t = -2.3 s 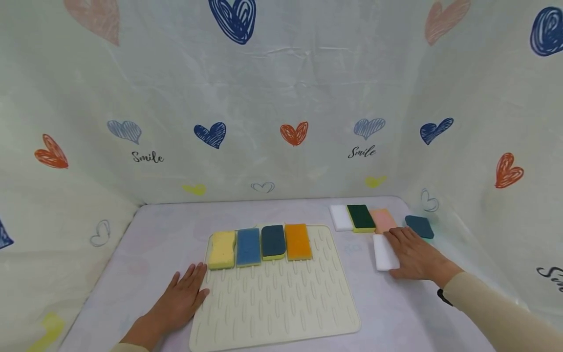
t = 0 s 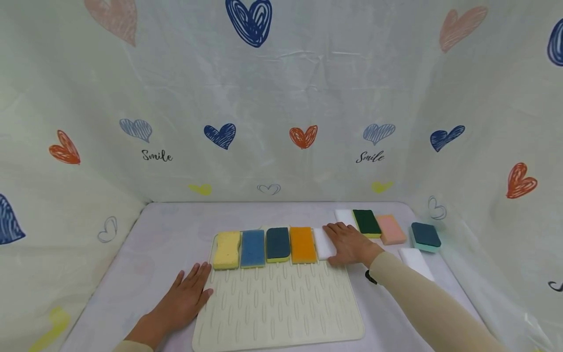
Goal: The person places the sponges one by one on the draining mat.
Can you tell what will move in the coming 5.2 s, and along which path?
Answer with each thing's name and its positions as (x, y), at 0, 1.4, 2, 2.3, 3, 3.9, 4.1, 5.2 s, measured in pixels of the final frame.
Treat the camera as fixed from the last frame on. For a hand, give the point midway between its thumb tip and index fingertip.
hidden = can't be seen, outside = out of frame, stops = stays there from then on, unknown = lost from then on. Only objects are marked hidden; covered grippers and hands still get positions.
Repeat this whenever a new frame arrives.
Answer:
white sponge: (417, 263) (417, 263) (417, 263) (417, 263) (416, 265) (381, 249) (360, 246) (264, 274)
right hand: (324, 245) (340, 241) (408, 260) (420, 270) (417, 270) (382, 252) (363, 248) (265, 277)

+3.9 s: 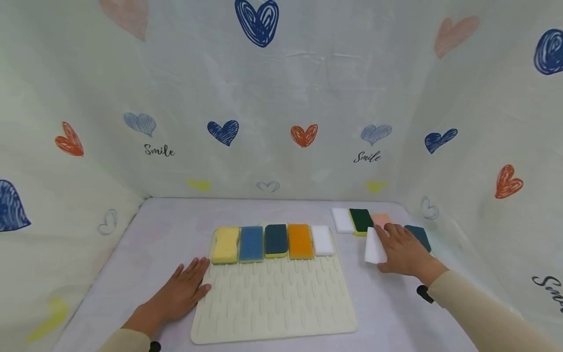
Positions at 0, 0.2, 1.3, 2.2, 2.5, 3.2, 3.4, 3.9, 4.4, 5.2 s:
white sponge: (376, 245) (357, 242) (264, 268) (221, 299) stops
right hand: (377, 248) (359, 245) (264, 271) (217, 305) (216, 304) (215, 304) (215, 305) (214, 302) (222, 287) (310, 243)

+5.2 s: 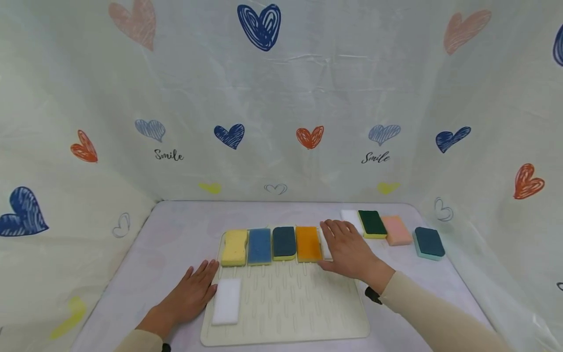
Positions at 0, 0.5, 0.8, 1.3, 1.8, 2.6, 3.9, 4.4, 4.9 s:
dark teal sponge with mint base: (428, 242) (428, 242) (428, 242) (428, 242) (427, 240) (426, 240) (408, 229) (376, 233) (341, 245)
right hand: (318, 246) (389, 237) (421, 244) (429, 243) (428, 243) (433, 243) (412, 233) (377, 237) (340, 248)

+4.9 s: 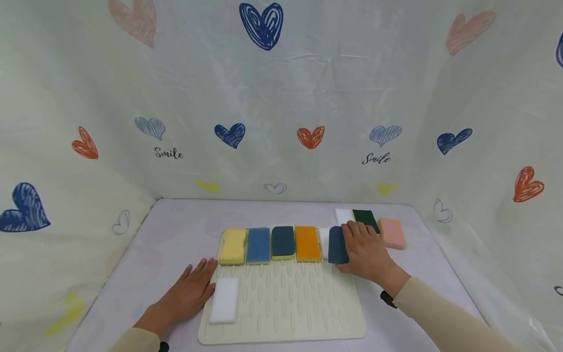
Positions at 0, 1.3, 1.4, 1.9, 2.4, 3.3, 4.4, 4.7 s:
dark teal sponge with mint base: (340, 245) (257, 292) stops
right hand: (340, 248) (252, 298) (252, 298) (251, 299) (251, 297) (251, 297) (386, 229) (397, 234)

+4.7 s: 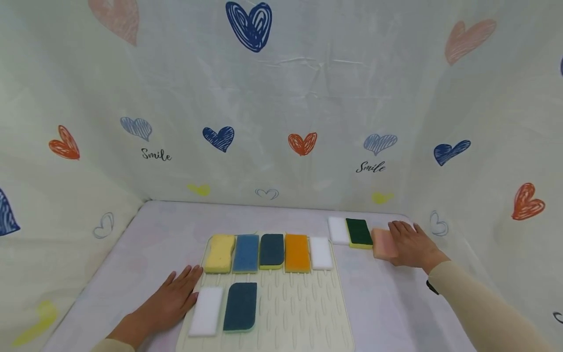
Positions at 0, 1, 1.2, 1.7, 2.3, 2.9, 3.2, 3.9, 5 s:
pink sponge: (384, 244) (386, 242) (387, 242) (384, 236) (363, 240) (327, 255) (304, 269) (274, 300) (273, 305)
right hand: (391, 245) (391, 245) (394, 245) (391, 238) (370, 242) (333, 255) (307, 270) (275, 303) (271, 309)

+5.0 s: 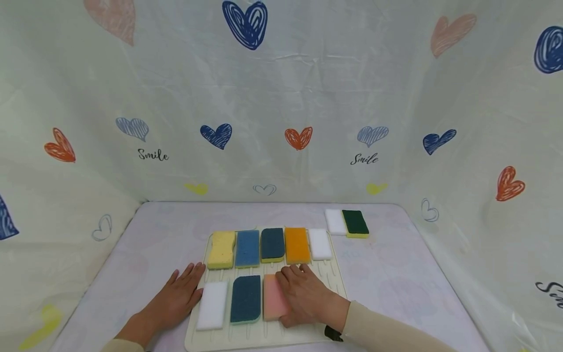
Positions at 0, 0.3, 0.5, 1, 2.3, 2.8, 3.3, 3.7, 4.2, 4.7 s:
green and yellow sponge: (355, 223) (355, 223) (355, 223) (355, 223) (355, 223) (355, 223) (351, 220) (356, 220) (368, 222) (359, 232)
right hand: (275, 300) (275, 300) (274, 300) (274, 297) (362, 225) (358, 224) (356, 225) (362, 225) (372, 227) (363, 233)

